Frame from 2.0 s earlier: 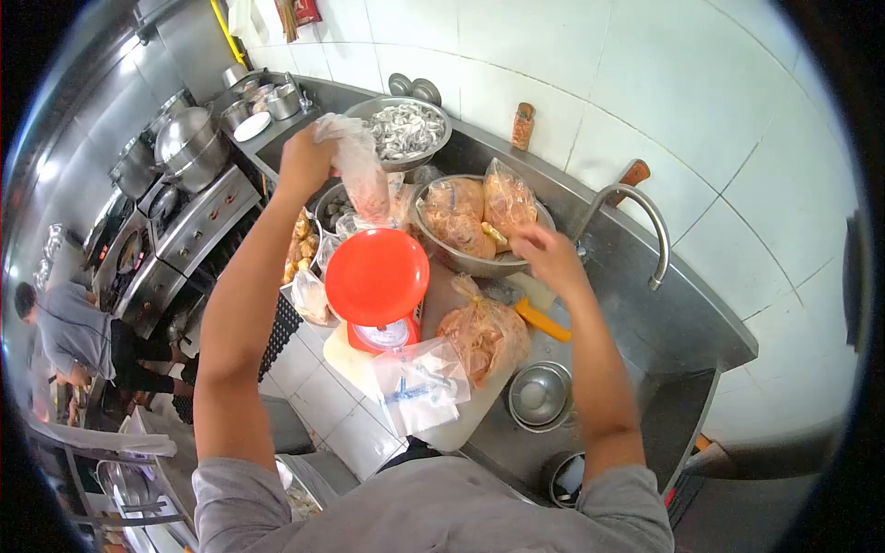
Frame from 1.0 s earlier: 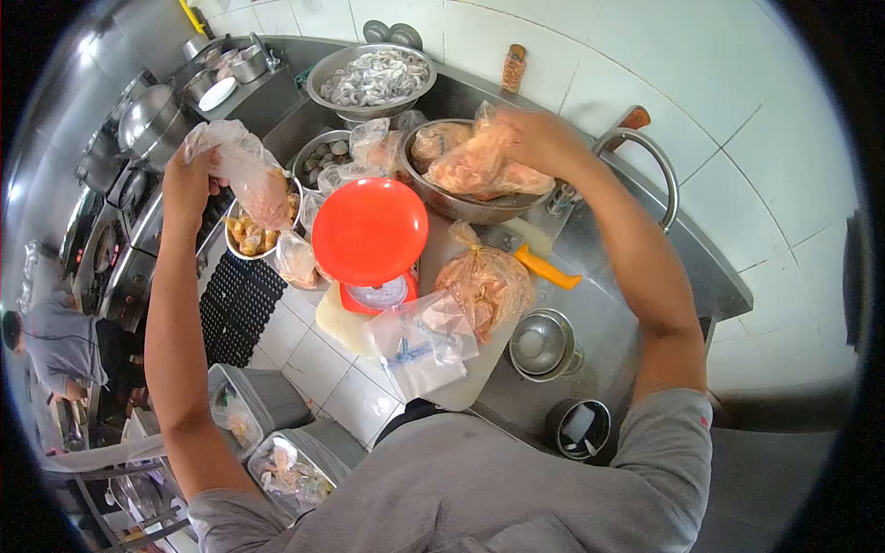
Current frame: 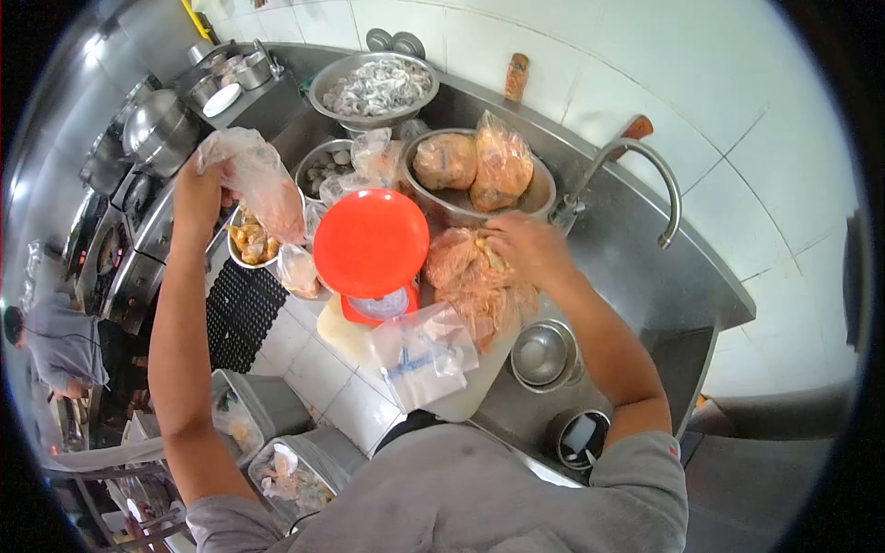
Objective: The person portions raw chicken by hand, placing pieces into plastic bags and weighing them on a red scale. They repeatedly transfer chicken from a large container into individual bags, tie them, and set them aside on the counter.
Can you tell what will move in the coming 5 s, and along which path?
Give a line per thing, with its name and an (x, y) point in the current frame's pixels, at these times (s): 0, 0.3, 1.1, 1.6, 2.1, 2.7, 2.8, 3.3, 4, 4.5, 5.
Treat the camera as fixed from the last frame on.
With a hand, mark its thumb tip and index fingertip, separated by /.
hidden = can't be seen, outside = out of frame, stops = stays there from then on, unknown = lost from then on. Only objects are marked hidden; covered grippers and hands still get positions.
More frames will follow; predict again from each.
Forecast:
small clear bag of chicken: (267, 189) (261, 186) (252, 181) (406, 109) (452, 153) (465, 166) stops
large bag of raw chicken: (470, 263) (500, 261) stops
large bag of raw chicken: (444, 160) (444, 160) (478, 126) (479, 290) (473, 303) (472, 319) stops
large bag of raw chicken: (501, 163) (501, 163) (501, 163) (501, 163) (501, 163) (492, 168) (497, 166) (535, 121) (456, 253) (447, 263) (446, 254)
left hand: (221, 155)/(232, 155) (216, 166)/(225, 158) (215, 145)/(228, 144) (386, 55)/(394, 58) (427, 143)/(421, 128) (322, 345)/(325, 334) (322, 360)/(326, 350) (400, 376)/(399, 364) (442, 364)/(442, 348) (428, 354)/(431, 340) (443, 362)/(443, 343)
right hand: (495, 242)/(495, 220) (477, 173)/(481, 152) (494, 121)/(490, 92) (462, 274)/(460, 242) (483, 273)/(488, 261) (493, 139)/(500, 137) (500, 133)/(505, 132) (554, 67)/(558, 77) (478, 258)/(465, 240) (461, 295)/(458, 273) (494, 300)/(489, 279)

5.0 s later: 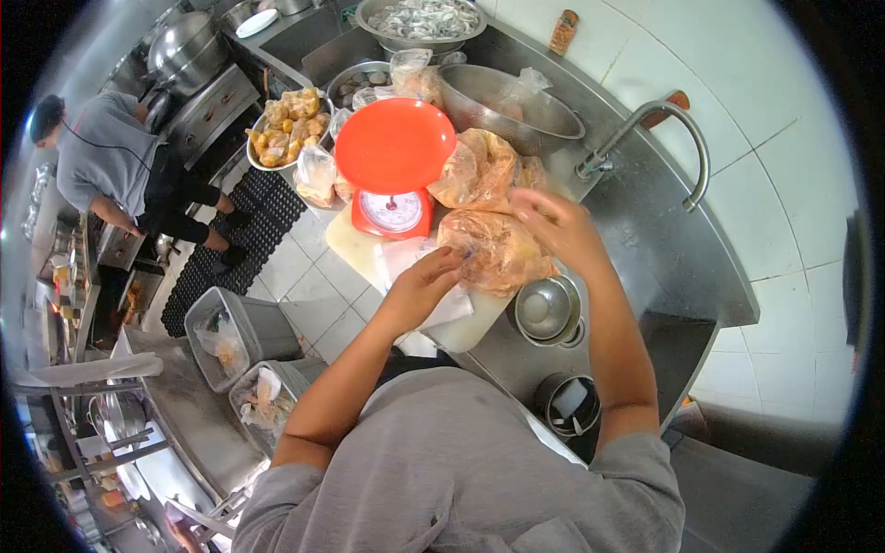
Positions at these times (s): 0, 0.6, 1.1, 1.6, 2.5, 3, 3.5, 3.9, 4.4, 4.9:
pack of clear plastic bags: (422, 281) (412, 284) (426, 283) (412, 284) (411, 311) (411, 311) (411, 311) (424, 307) (431, 309) (385, 310)
clear plastic portion bag: hidden hidden hidden hidden (399, 249) (412, 253) (407, 263) (395, 287) (355, 290) (321, 273)
left hand: (457, 276)/(459, 258) (382, 297)/(375, 283) (400, 309)/(385, 290) (386, 296)/(367, 276) (432, 269)/(410, 215) (380, 235)/(399, 235) (358, 247)/(369, 250) (353, 262)/(366, 267) (296, 269)/(304, 263) (282, 269)/(305, 259)
right hand: (520, 215)/(517, 196) (446, 304)/(452, 286) (485, 253)/(497, 223) (476, 295)/(479, 272) (439, 260)/(442, 253) (455, 269)/(449, 267) (445, 286)/(446, 275) (447, 278)/(437, 300) (481, 256)/(449, 269) (430, 277)/(430, 298)

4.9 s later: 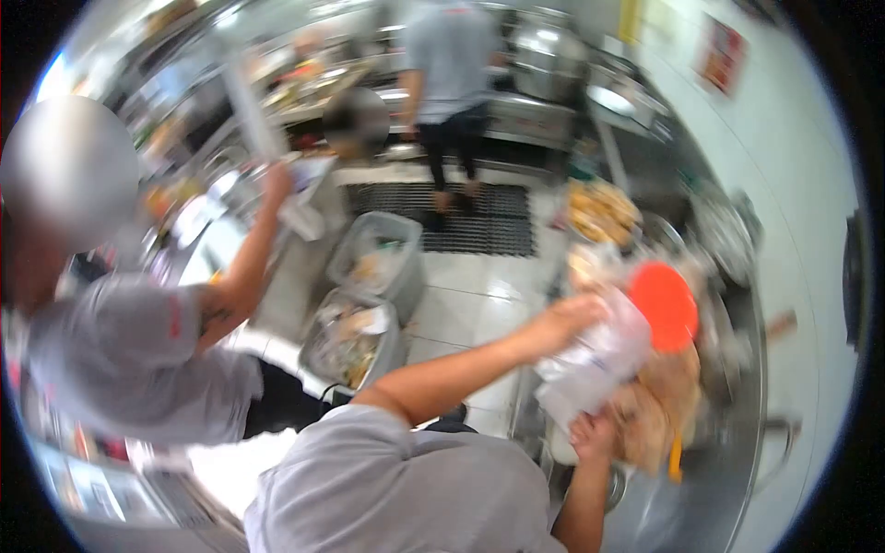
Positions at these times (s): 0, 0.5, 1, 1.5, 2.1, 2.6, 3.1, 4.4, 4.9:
pack of clear plastic bags: (578, 390) (556, 387) (599, 386) (642, 396) stops
clear plastic portion bag: (608, 339) (571, 347) (550, 348) (600, 391) (588, 396) (582, 413) (597, 406) (620, 387) (602, 384)
left hand: (597, 312)/(604, 320) (565, 322)/(575, 331) (559, 311)/(550, 316) (601, 381)/(586, 381) (578, 379)/(583, 373) (597, 396)/(600, 392) (607, 385)/(612, 384) (624, 365)/(630, 349) (628, 429)/(640, 421)
right hand: (602, 400)/(589, 410) (577, 396)/(568, 386) (590, 394)/(587, 394) (608, 394)/(607, 391) (609, 403)/(619, 403) (588, 400)/(576, 404) (615, 388)/(609, 386) (638, 426)/(661, 409) (635, 437)/(650, 425)

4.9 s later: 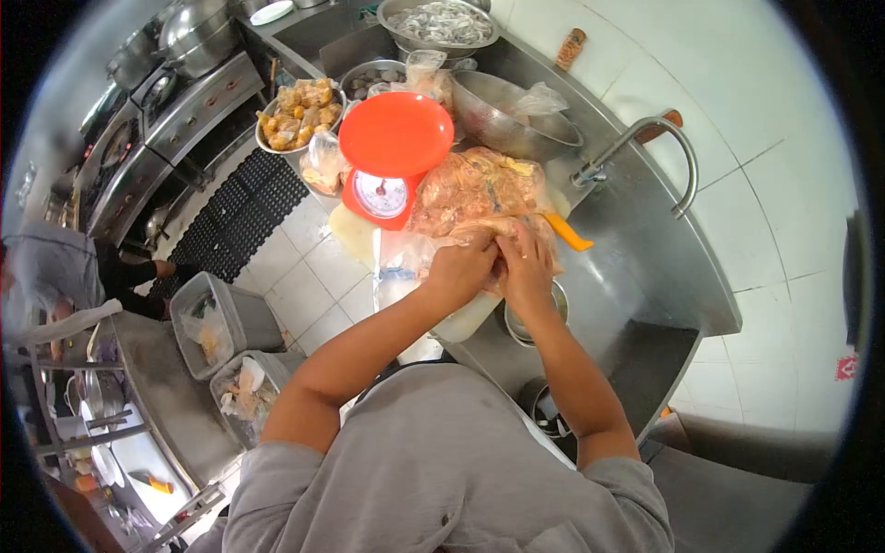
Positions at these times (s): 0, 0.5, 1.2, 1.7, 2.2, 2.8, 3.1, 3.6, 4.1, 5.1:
large bag of raw chicken: (501, 246) (504, 253) (506, 254) (507, 241) (487, 255) (461, 258) (462, 258) (469, 255) (470, 261) (480, 281)
clear plastic portion bag: (418, 253) (418, 257) (414, 257) (410, 243) (408, 240) (399, 258) (374, 253) (377, 225) (359, 255) (423, 248)
left hand: (485, 264)/(490, 245) (484, 259)/(483, 239) (487, 287)/(491, 270) (464, 256)/(460, 251) (426, 261)/(430, 248) (399, 241)/(392, 229) (349, 214)/(340, 206) (357, 196)/(349, 181) (347, 228)/(347, 230) (415, 213)/(425, 220)
right hand: (502, 261)/(504, 240) (494, 264)/(498, 248) (506, 294)/(510, 275) (552, 224)/(545, 216) (532, 272)/(530, 253) (437, 255)/(442, 236) (402, 238)/(406, 225) (454, 286)/(457, 256) (446, 283)/(446, 260) (509, 204)/(503, 202)

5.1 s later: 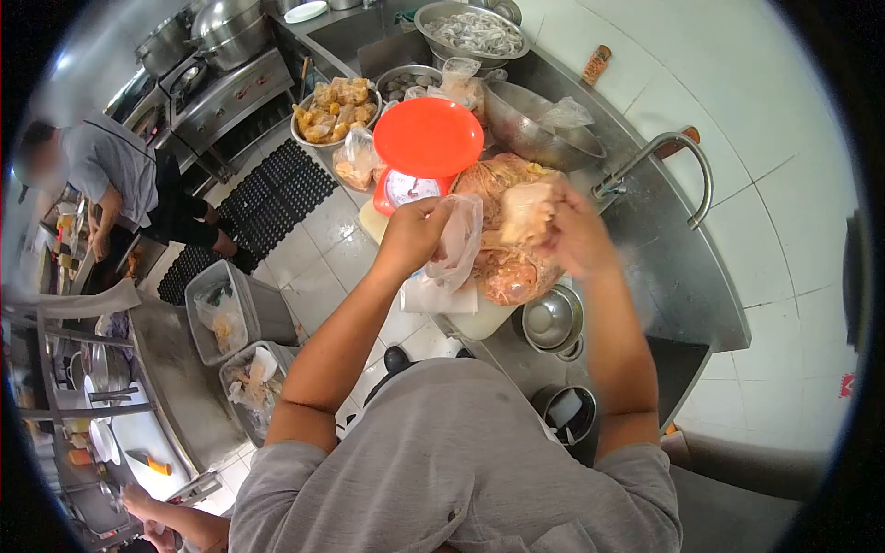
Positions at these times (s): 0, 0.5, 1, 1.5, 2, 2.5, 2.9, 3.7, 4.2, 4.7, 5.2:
clear plastic portion bag: (455, 242) (448, 244) (430, 242) (447, 229) (446, 242) (441, 236) (436, 241) (446, 240) (462, 89) (447, 98) (437, 102)
raw chicken piece: (526, 214) (454, 271) hidden hidden hidden hidden hidden hidden hidden hidden hidden
pale raw chicken piece: hidden hidden hidden (507, 241) (465, 212) hidden hidden hidden hidden hidden hidden
left hand: (450, 207)/(458, 216) (437, 195)/(441, 204) (438, 168)/(428, 176) (455, 186)/(456, 206) (443, 184)/(456, 198) (444, 194)/(446, 205) (428, 192)/(429, 194) (429, 188)/(443, 195) outside/(462, 12) (436, 41)/(436, 46) (430, 50)/(423, 56)
right hand: (540, 202)/(535, 200) (462, 243)/(462, 238) (452, 275)/(453, 262) (522, 252)/(513, 230) (477, 219)/(465, 194) (440, 244)/(444, 237) (456, 240)/(466, 238) (491, 234)/(484, 222) (503, 254)/(503, 235) (528, 252)/(532, 238) (566, 225)/(569, 216)

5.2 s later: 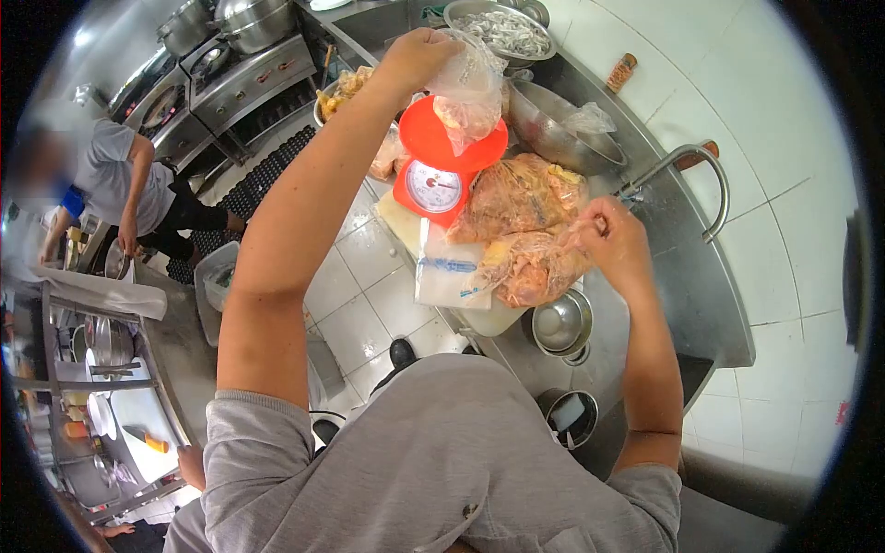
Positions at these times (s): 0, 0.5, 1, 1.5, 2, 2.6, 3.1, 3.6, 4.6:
small raw chicken piece: (578, 236) (572, 140) (484, 47) (508, 77) (551, 153) (527, 275) hidden hidden hidden
left hand: (464, 45)/(456, 50) (457, 44)/(460, 56) (449, 43)/(456, 54) (443, 46)/(448, 51) (450, 49)/(453, 56) (440, 47)/(450, 49) (438, 49)/(446, 55) (419, 56)/(429, 60) (436, 49)/(443, 59)
right hand: (587, 227)/(590, 219) (603, 126)/(600, 123) (503, 30)/(501, 25) (523, 49)/(520, 51) (569, 136)/(566, 136) (533, 276)/(535, 268) (513, 279)/(525, 260) (513, 279)/(519, 265) (528, 301)/(535, 286)

